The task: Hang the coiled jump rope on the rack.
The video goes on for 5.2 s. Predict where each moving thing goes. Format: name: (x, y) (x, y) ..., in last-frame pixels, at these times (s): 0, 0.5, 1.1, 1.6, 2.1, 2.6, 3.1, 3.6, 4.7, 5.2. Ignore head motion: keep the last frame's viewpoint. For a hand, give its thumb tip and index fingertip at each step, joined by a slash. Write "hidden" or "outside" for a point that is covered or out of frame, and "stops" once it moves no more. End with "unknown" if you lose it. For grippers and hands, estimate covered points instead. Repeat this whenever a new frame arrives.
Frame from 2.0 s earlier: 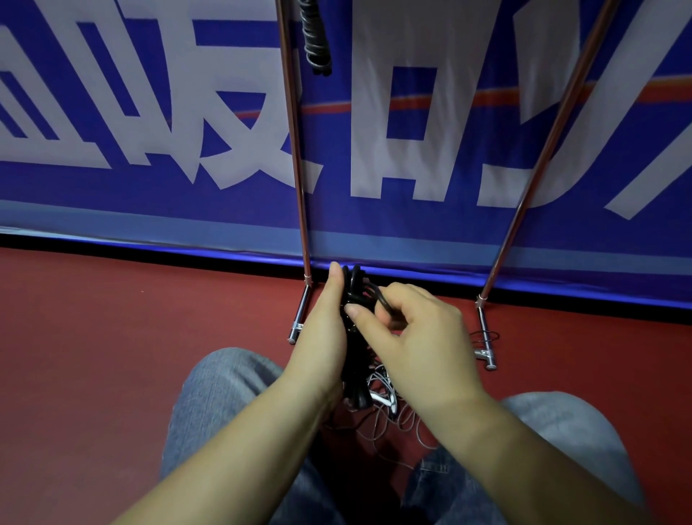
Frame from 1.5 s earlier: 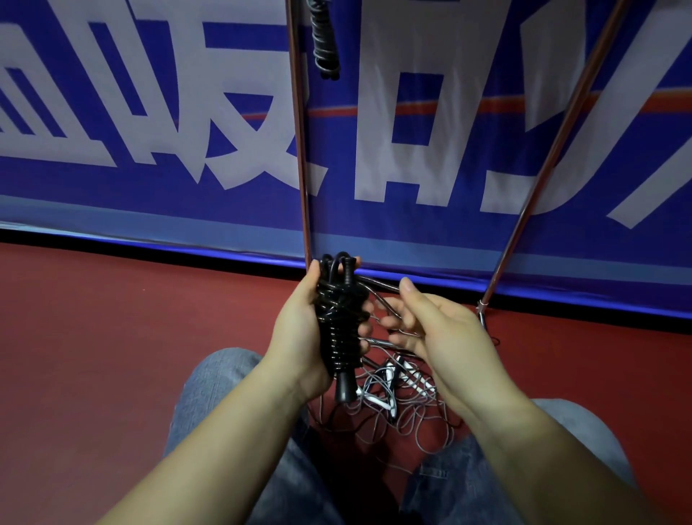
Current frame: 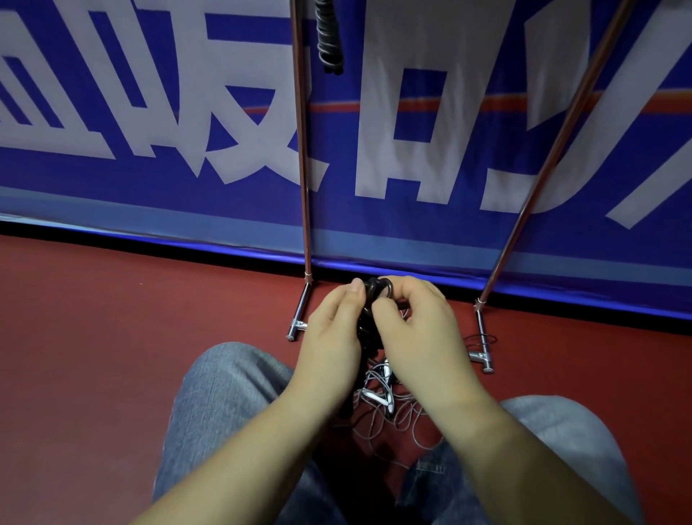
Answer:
black coiled jump rope: (369, 327) (357, 342) (363, 345) (350, 334) (377, 321) (362, 352) (361, 350) (360, 342) (364, 324) (368, 316)
left hand: (362, 281)/(394, 294) (364, 268)/(395, 301) (377, 293)/(398, 307) (351, 270)/(381, 283) (401, 315)/(408, 308) (376, 287)/(408, 303) (376, 279)/(410, 303) (382, 281)/(411, 304) (399, 281)/(406, 279) (404, 308)/(390, 325)
right hand: (375, 296)/(370, 307) (385, 289)/(399, 296) (421, 265)/(398, 257) (403, 282)/(389, 254) (393, 292)/(382, 298) (397, 294)/(385, 299) (401, 290)/(387, 320) (392, 287)/(386, 300) (394, 284)/(393, 246) (390, 288)/(389, 296)

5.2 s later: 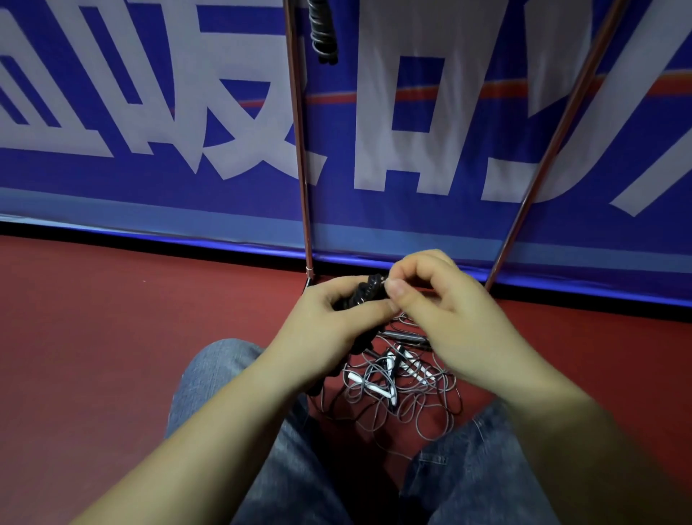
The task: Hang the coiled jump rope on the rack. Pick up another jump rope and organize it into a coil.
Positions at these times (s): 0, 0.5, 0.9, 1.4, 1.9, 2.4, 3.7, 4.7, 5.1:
black coiled jump rope: (362, 308) (355, 304) (352, 303) (414, 276) (456, 111) (391, 7) (365, 3) stops
left hand: (398, 300)/(384, 318) (387, 317)/(390, 287) (371, 321)/(375, 305) (432, 210)/(435, 209) outside outside outside (371, 276)/(374, 271) (365, 327)/(368, 320)
right hand: (384, 280)/(383, 289) (400, 263)/(401, 294) (438, 247)/(451, 274) (437, 163)/(439, 183) outside outside outside (403, 273)/(399, 274) (392, 319)/(388, 318)

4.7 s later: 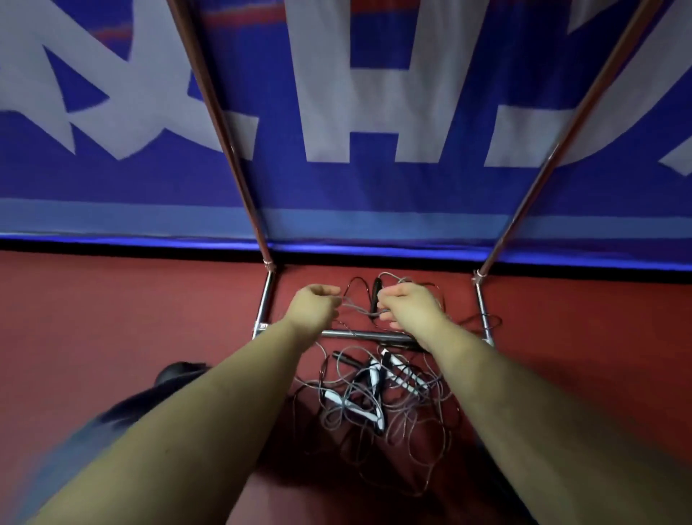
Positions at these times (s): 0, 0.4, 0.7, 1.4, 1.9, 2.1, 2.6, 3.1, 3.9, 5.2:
gray jump rope with white handles: (357, 409) (357, 409) (357, 409) (360, 375) (392, 319) (364, 340) (377, 524) outside outside outside
left hand: (336, 302)/(340, 295) (338, 349)/(342, 343) (341, 361)/(335, 355) (360, 333)/(362, 325) (366, 247)/(374, 231) (367, 217)/(376, 194) (482, 307)/(479, 368) (356, 293)/(389, 395) (410, 470)/(486, 511) outside
right hand: (382, 297)/(375, 302) (372, 338)/(367, 338) (358, 356)/(361, 352) (390, 333)/(391, 343) (411, 247)/(409, 257) (417, 186)/(413, 200) outside (586, 79)/(532, 92) (448, 482)/(428, 521) outside

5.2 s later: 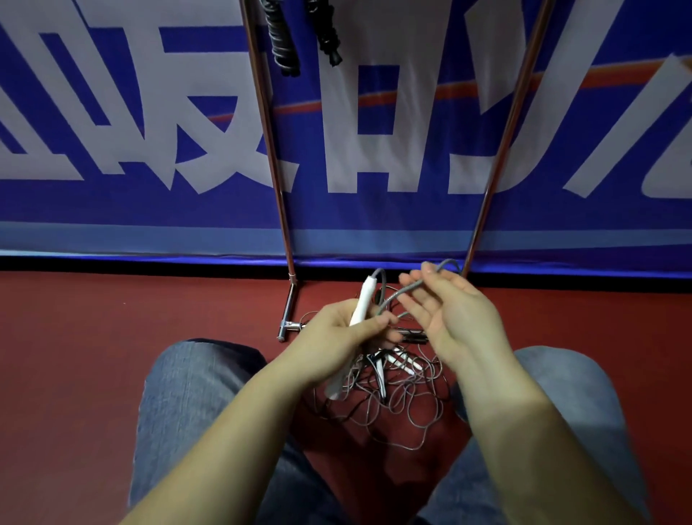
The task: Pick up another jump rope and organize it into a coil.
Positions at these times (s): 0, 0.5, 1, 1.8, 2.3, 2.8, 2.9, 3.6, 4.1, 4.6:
gray jump rope with white handles: (362, 319) (320, 320) (335, 319) (323, 323) (339, 320) (329, 336) (323, 336) (321, 330) (352, 327) (324, 326)
left hand: (387, 316)/(395, 320) (334, 277)/(344, 271) (361, 303)/(371, 293) (336, 280)/(348, 277) (366, 315)/(376, 306) (354, 309)/(361, 302) (343, 301)/(349, 294) (338, 290)/(349, 280) (375, 325)/(382, 326) (339, 285)/(347, 280)
right hand: (419, 263)/(421, 264) (354, 349)/(346, 350) (401, 278)/(386, 279) (361, 328)/(356, 322) (402, 280)/(389, 277) (372, 309)/(362, 301) (349, 333)/(341, 326) (370, 308)/(367, 322) (404, 265)/(386, 279) (359, 340)/(366, 351)

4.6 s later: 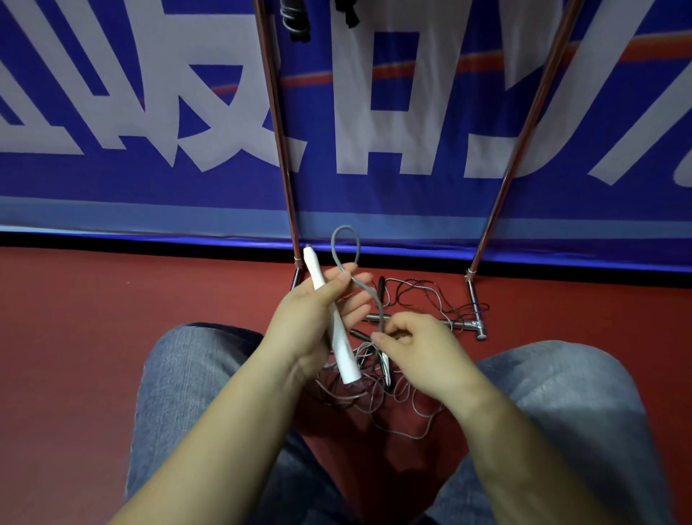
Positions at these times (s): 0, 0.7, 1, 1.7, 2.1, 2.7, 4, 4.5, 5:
gray jump rope with white handles: (333, 316) (350, 334) (331, 322) (354, 327) (349, 332) (336, 320) (346, 338) (334, 337) (341, 338)
left hand: (350, 272)/(359, 267) (380, 316)/(391, 314) (346, 279)/(359, 273) (378, 323)/(387, 312) (378, 319)/(383, 320) (362, 287)/(374, 275) (376, 323)/(388, 311) (352, 295)/(362, 286) (369, 312)/(380, 308)
right hand: (370, 332)/(377, 344) (417, 282)/(411, 280) (369, 346)/(368, 354) (425, 273)/(411, 276) (414, 283)/(405, 274) (402, 298)/(393, 301) (414, 284)/(406, 287) (360, 362)/(354, 345) (407, 292)/(397, 293)

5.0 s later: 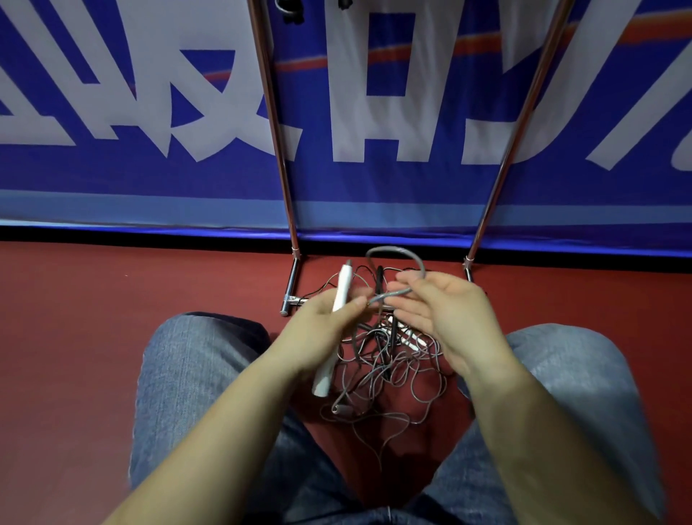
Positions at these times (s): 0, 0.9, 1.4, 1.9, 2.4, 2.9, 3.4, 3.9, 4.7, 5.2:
gray jump rope with white handles: (338, 323) (328, 319) (355, 343) (346, 340) (357, 343) (362, 348) (393, 311) (345, 253) (321, 254) (377, 313)
left hand: (366, 296)/(377, 292) (351, 283)/(363, 270) (379, 324)/(391, 324) (368, 299)/(383, 303) (390, 314)/(408, 318) (396, 318)/(420, 327) (396, 347)/(407, 356) (362, 272)/(370, 284) (336, 268)/(329, 275) (357, 367)/(361, 369)
right hand: (404, 275)/(394, 276) (385, 297)/(379, 304) (430, 264)/(425, 263) (401, 278)/(395, 291) (404, 261)/(398, 278) (405, 263)/(386, 276) (453, 248)/(433, 257) (400, 253)/(385, 281) (347, 302)/(362, 316) (345, 271)/(353, 284)

